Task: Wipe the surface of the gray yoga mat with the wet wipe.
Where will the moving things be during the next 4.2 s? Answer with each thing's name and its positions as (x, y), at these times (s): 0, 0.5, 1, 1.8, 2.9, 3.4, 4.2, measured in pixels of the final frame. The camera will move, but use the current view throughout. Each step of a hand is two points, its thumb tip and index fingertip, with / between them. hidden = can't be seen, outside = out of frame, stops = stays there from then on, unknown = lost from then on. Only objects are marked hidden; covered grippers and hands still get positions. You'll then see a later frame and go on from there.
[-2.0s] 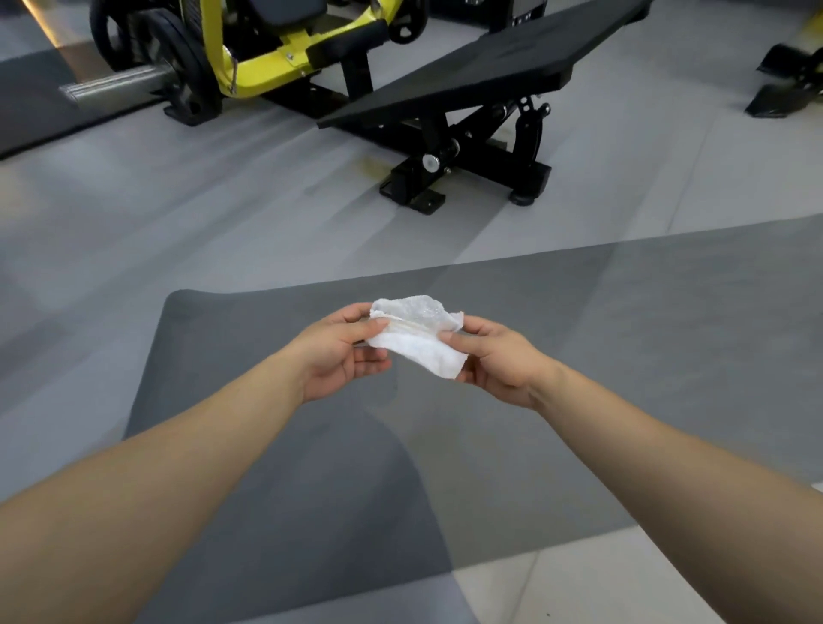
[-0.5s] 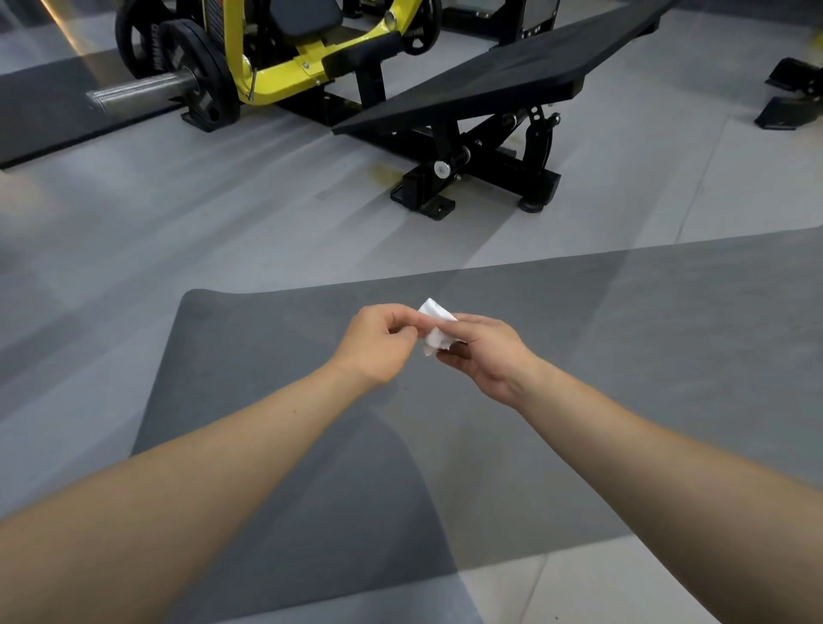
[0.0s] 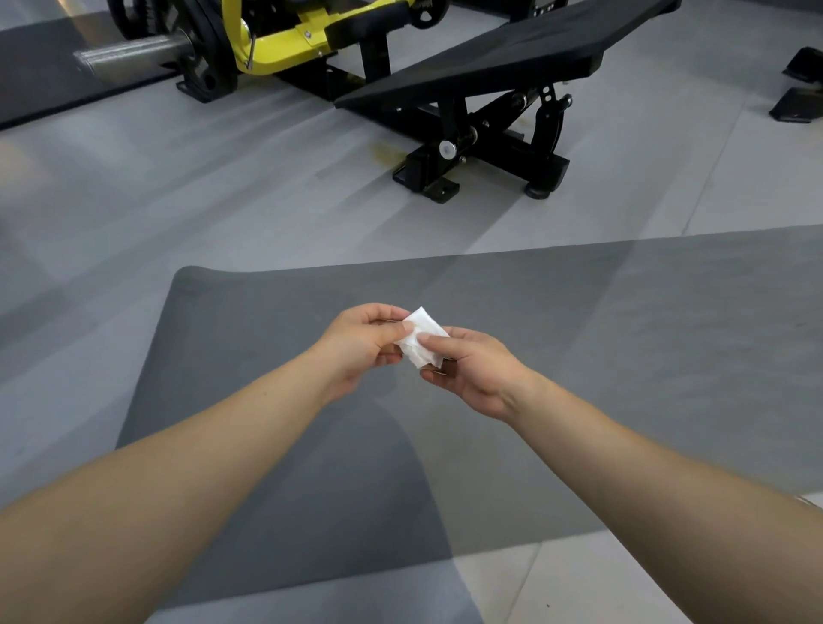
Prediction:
white wet wipe: (422, 337) (450, 419) (451, 465) (503, 476) (442, 504) (588, 480) (552, 430)
left hand: (409, 329)/(408, 322) (383, 415)/(372, 377) (392, 462)/(404, 417) (385, 464)/(402, 430) (398, 478)/(403, 431) (405, 502)/(387, 416) (378, 453)/(378, 390)
right hand: (420, 337)/(412, 336) (452, 428)/(454, 426) (444, 467)/(458, 468) (512, 494)/(509, 482) (450, 530)/(444, 518) (603, 507)/(594, 493) (561, 445)/(557, 438)

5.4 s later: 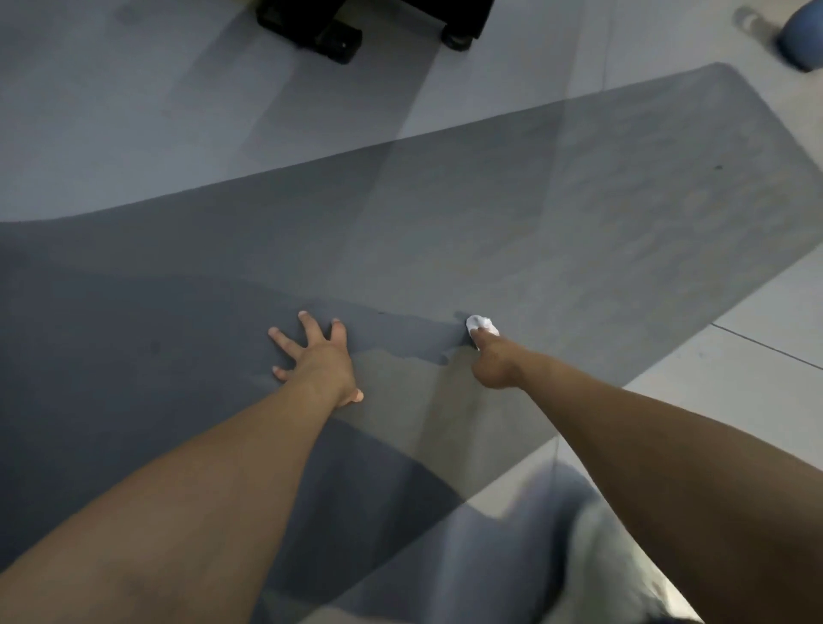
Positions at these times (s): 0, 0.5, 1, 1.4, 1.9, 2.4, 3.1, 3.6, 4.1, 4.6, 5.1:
white wet wipe: (481, 327) (479, 307) (397, 309) (418, 279) (476, 237) (346, 265) (329, 233) (381, 189) (419, 155) (297, 178) (349, 172)
left hand: (364, 398)/(338, 323) (367, 392)/(334, 301) (326, 285)/(304, 249) stops
right hand: (481, 364)/(471, 330) (493, 318)/(475, 310) (408, 316)/(403, 308) (429, 290)/(418, 286) (487, 244)/(478, 243) (364, 275)/(353, 268) (347, 245)/(336, 238) (390, 199)/(381, 198) (426, 161)/(421, 159) (317, 189)/(306, 184) (361, 182)/(351, 180)

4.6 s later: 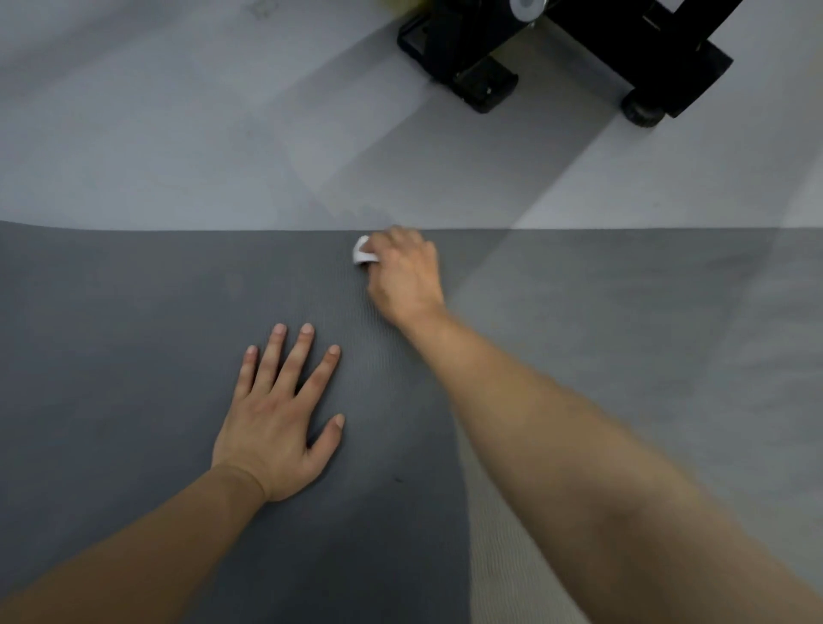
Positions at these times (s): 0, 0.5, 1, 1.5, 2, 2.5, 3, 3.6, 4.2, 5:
white wet wipe: (364, 251) (433, 260) (586, 318) (495, 374) (393, 607) outside (812, 584) outside outside outside
left hand: (337, 416)/(329, 349) (338, 416)/(329, 348) (337, 414)/(330, 348) (345, 428)/(335, 372) outside/(359, 531) outside outside/(739, 523) outside outside (789, 565)/(750, 541)
right hand: (384, 271)/(374, 259) (442, 278)/(432, 269) (600, 337)/(590, 325) (512, 380)/(502, 369) (389, 589)/(401, 568) outside outside outside outside outside

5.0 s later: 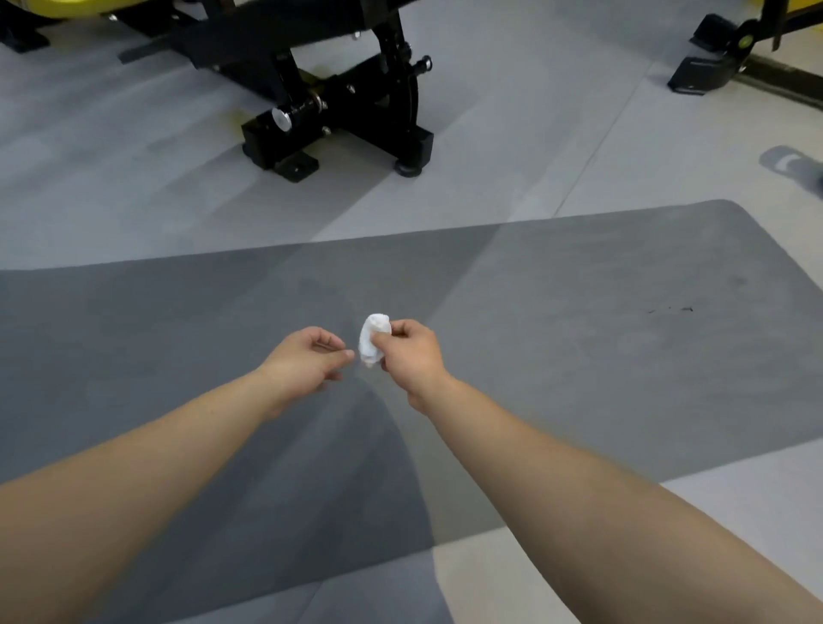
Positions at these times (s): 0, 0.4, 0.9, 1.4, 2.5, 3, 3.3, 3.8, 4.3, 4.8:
white wet wipe: (373, 338) (391, 417) (334, 452) (406, 440) (438, 469) (383, 508) (512, 466) (420, 506) (431, 464) (497, 403)
left hand: (353, 354)/(343, 350) (315, 490)/(314, 394) (308, 496)/(314, 405) (307, 496)/(327, 412) (308, 495)/(336, 438) (354, 544)/(372, 452) (363, 546)/(390, 463) (392, 540)/(398, 467) (390, 482)/(411, 449) (339, 463)/(330, 368)
right hand: (373, 339)/(375, 337) (401, 420)/(403, 419) (346, 479)/(339, 467) (417, 457)/(410, 446) (450, 495)/(446, 473) (393, 530)/(387, 515) (530, 497)/(520, 479) (436, 531)/(430, 516) (436, 485)/(437, 472) (505, 419)/(506, 414)

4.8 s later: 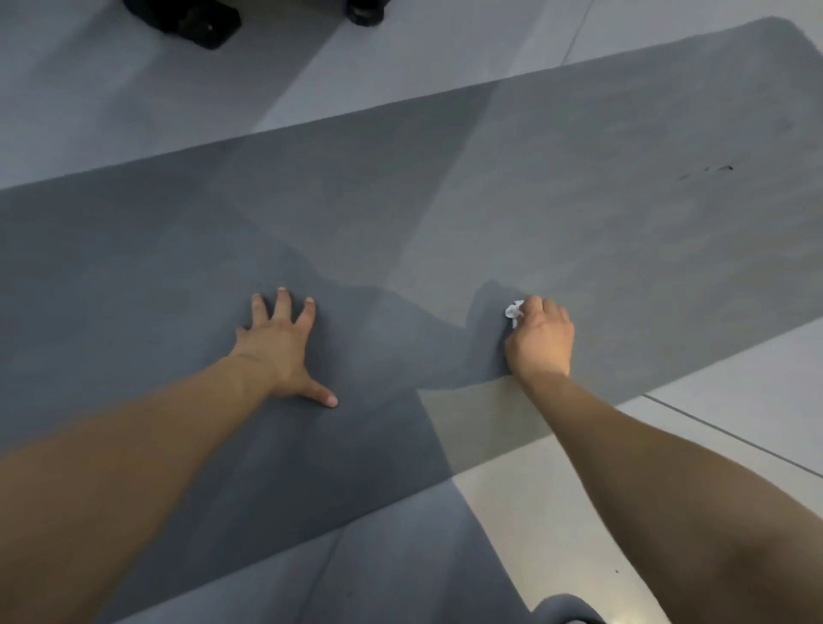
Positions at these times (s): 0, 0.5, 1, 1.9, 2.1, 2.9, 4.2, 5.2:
white wet wipe: (516, 311) (383, 310) (330, 285) (406, 250) (361, 268) (356, 226) (422, 177) (286, 164)
left hand: (342, 405)/(310, 296) (318, 375)/(305, 278) (315, 377)/(303, 275) (302, 368)/(303, 277) (262, 363)/(301, 281) (279, 232)/(251, 192) (261, 229)/(244, 195) (262, 233)/(243, 198)
right hand: (527, 328)/(526, 322) (401, 325)/(393, 316) (344, 303)/(342, 295) (416, 258)/(410, 256) (372, 277)/(365, 272) (368, 236)/(364, 240) (434, 194)/(434, 185) (293, 171)/(293, 169)

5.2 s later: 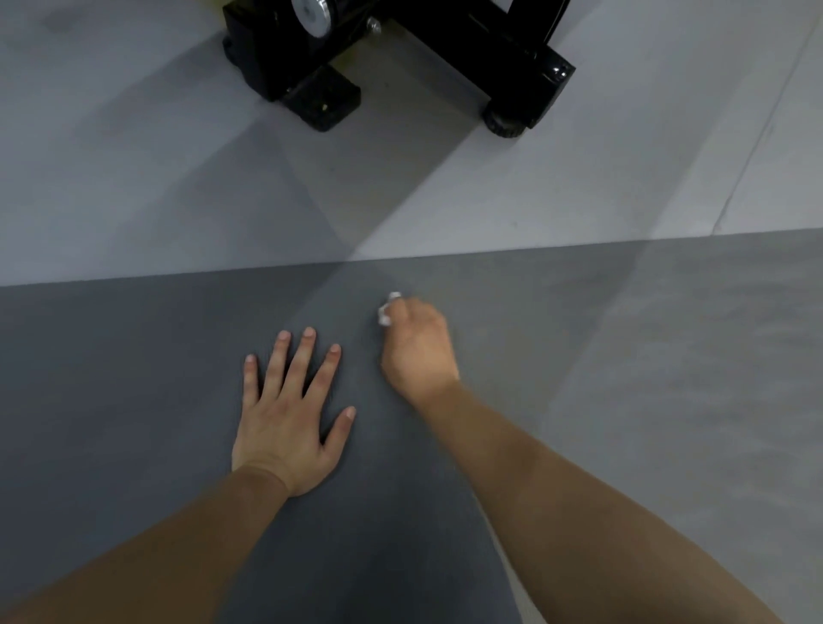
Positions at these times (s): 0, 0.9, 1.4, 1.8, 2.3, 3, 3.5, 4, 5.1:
white wet wipe: (388, 309) (341, 271) (415, 258) (513, 256) (436, 301) (402, 413) (524, 455) (502, 545) outside
left hand: (347, 407)/(329, 347) (350, 408)/(330, 348) (348, 408)/(329, 348) (348, 408)/(330, 349) (351, 415)/(351, 364) (393, 474)/(377, 391) (397, 607)/(377, 451) (395, 591)/(404, 489) outside
right hand: (398, 327)/(393, 312) (369, 296)/(356, 268) (427, 276)/(419, 268) (528, 275)/(521, 262) (452, 317)/(443, 310) (411, 431)/(402, 410) (534, 479)/(528, 455) (519, 583)/(505, 562) outside

